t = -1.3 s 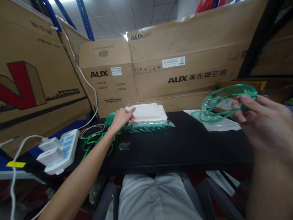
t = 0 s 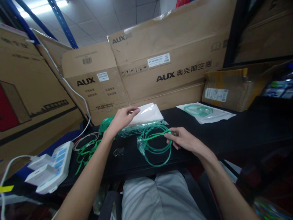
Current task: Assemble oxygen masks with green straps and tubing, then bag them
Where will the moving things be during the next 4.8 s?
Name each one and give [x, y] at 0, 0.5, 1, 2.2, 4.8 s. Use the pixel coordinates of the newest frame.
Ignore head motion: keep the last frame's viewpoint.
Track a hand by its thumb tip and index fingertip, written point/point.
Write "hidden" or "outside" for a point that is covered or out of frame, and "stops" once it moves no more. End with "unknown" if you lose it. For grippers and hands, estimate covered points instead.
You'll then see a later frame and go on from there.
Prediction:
coiled green tubing: [157, 145] [158, 147] [160, 137] [157, 138] [163, 139]
green elastic strap: [156, 136] [154, 141] [157, 139] [149, 141] hidden
left hand: [140, 110]/[140, 111] [144, 156]/[150, 143] [144, 149]/[147, 140] [137, 151]/[143, 145] [156, 131]/[164, 121]
right hand: [162, 135]/[167, 139] [151, 134]/[154, 134] [152, 155]/[150, 153] [158, 148]/[157, 150] unknown

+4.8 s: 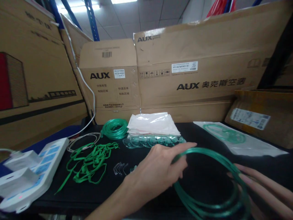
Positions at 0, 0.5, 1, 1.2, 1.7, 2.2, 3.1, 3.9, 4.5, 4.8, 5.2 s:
coiled green tubing: [212, 183] [118, 116] [114, 123] [115, 124] [117, 124] hidden hidden hidden hidden hidden hidden
clear oxygen mask: hidden [141, 173] [141, 173] [141, 173] [141, 173] [154, 159] [161, 142] [163, 141] [165, 140] [164, 143] [171, 148]
green elastic strap: hidden [152, 159] [152, 159] [152, 159] [152, 159] [154, 159] [157, 160] [159, 164] [161, 161] [158, 159] [158, 162]
metal nose clip: hidden [135, 173] [135, 173] [135, 173] [135, 173] [147, 157] hidden hidden [157, 137] [157, 138] hidden
left hand: [184, 157]/[195, 144] [110, 112]/[111, 110] [106, 120]/[105, 121] [110, 126]/[105, 127] [129, 153]/[133, 137] [144, 155]/[147, 142] [158, 153]/[155, 158] [156, 152]/[154, 155] [157, 145]/[157, 146] [157, 145]/[157, 147] [161, 149]/[157, 155]

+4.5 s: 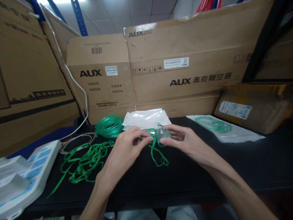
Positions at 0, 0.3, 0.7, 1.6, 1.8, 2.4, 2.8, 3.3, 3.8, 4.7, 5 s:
clear oxygen mask: [160, 134] [159, 137] [166, 141] [169, 143] [167, 144] [185, 121] [179, 124] [168, 141] [157, 141] stops
green elastic strap: [157, 154] [155, 153] [155, 156] [160, 160] [164, 163] [170, 165] [92, 153] [92, 161] hidden hidden hidden
metal nose clip: [152, 132] [152, 133] hidden hidden hidden hidden hidden hidden [153, 142] [153, 140] [154, 140]
left hand: [152, 139]/[153, 140] [153, 139]/[153, 141] [157, 143]/[153, 149] [155, 138]/[154, 142] [159, 142]/[160, 146] [161, 146]/[159, 151] [91, 121]/[90, 124] [93, 148]/[87, 151] [152, 138]/[150, 149] [151, 139]/[153, 139] [153, 142]/[154, 140]
right hand: [160, 143]/[156, 132] [158, 151]/[157, 137] [163, 149]/[157, 136] [167, 152]/[162, 142] [165, 152]/[161, 141] [181, 124]/[180, 117] [174, 129]/[175, 118] [164, 145]/[160, 132] [159, 152]/[153, 133] [155, 142]/[150, 132] [157, 143]/[151, 137]

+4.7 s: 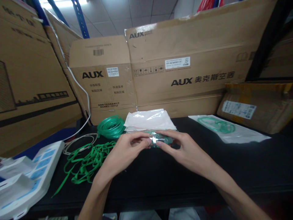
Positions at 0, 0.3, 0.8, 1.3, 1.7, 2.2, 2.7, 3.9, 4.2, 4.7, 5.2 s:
clear oxygen mask: [159, 140] [161, 141] [159, 146] [159, 149] [160, 143] [160, 140] [162, 142] [166, 146] [166, 146] [166, 143] [166, 142]
metal nose clip: [154, 141] [156, 140] [155, 142] [156, 147] [157, 140] [158, 135] [159, 135] [158, 141] stops
left hand: [153, 140]/[155, 140] [155, 143]/[156, 141] [156, 142]/[155, 145] [157, 144]/[158, 146] [155, 140]/[153, 140] [159, 140]/[158, 143] [160, 140]/[160, 143] [163, 149]/[165, 139] [161, 150]/[162, 137] [159, 148]/[162, 136] [159, 147]/[164, 134]
right hand: [157, 143]/[152, 132] [159, 144]/[153, 138] [158, 142]/[150, 140] [157, 146]/[149, 139] [159, 141]/[152, 137] [159, 138]/[153, 132] [161, 138]/[152, 133] [160, 141]/[158, 136] [161, 146]/[161, 140] [162, 151]/[160, 139] [163, 148]/[160, 139]

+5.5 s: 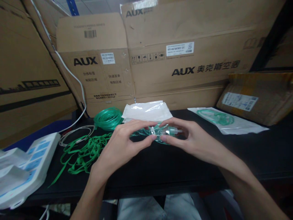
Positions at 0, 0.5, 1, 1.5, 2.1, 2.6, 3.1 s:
clear oxygen mask: [165, 133] [171, 131] [175, 130] [178, 116] [181, 120] [177, 124] [175, 126]
metal nose clip: [152, 131] [133, 155] hidden hidden hidden hidden hidden
left hand: [154, 136]/[157, 125] [133, 155]/[132, 153] [125, 163]/[130, 153] [144, 141]/[147, 136] [170, 124]/[169, 121] [169, 125]/[168, 121] [168, 126]/[166, 122]
right hand: [160, 137]/[158, 130] [165, 135]/[162, 127] [168, 133]/[164, 124] [178, 119]/[173, 109] [182, 122]/[181, 117] [183, 127]/[181, 123] [183, 129]/[180, 125]

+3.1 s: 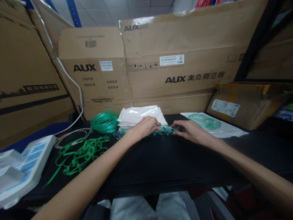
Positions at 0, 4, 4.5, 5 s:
white packaging pouch: [213, 125] [137, 113] [143, 115] [143, 117]
oxygen mask with green tubing: [205, 121] hidden hidden [198, 151]
left hand: [160, 130]/[160, 126] [129, 112]/[129, 121] [140, 118]/[139, 115] [154, 121]/[149, 116]

